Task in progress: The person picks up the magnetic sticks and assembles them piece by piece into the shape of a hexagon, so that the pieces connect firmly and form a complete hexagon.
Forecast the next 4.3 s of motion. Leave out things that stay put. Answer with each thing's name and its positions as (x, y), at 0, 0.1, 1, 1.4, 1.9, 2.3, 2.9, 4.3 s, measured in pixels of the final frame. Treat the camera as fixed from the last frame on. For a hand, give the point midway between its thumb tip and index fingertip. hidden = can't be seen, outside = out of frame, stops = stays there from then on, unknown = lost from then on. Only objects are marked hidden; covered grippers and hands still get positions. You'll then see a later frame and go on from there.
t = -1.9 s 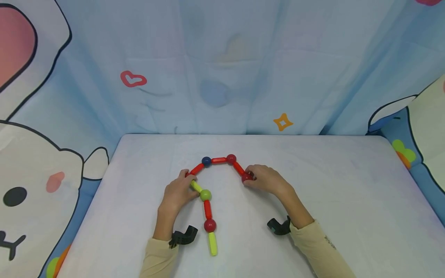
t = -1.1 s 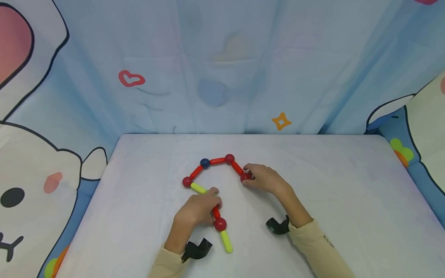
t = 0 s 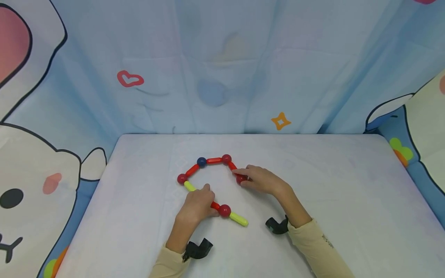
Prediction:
left hand: (228, 208) (227, 208) (233, 218) (239, 214) (246, 206) (243, 200) (244, 196) (210, 179)

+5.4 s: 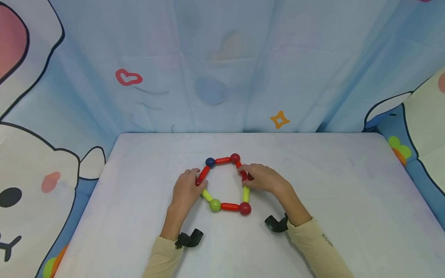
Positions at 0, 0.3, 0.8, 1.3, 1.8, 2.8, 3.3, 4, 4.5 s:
magnetic stick and ball chain: (225, 183) (225, 183) (225, 183) (226, 183) (226, 182) (229, 183) (229, 183) (231, 189) (232, 189)
left hand: (216, 175) (216, 180) (218, 179) (218, 178) (218, 178) (229, 180) stops
right hand: (252, 179) (252, 178) (251, 176) (254, 172) (254, 172) (253, 170) (255, 166) stops

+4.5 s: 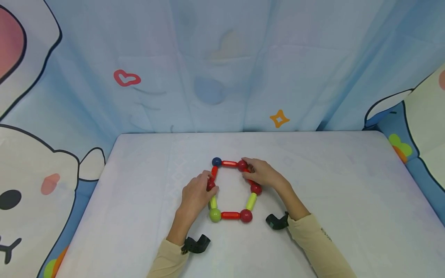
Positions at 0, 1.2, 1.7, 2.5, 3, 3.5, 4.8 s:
magnetic stick and ball chain: (232, 189) (232, 192) (231, 192) (229, 190) (229, 190) (229, 187) (229, 180)
left hand: (228, 182) (224, 179) (224, 177) (222, 177) (222, 176) (221, 185) (218, 178)
right hand: (254, 166) (253, 168) (253, 168) (253, 169) (253, 168) (254, 166) (262, 178)

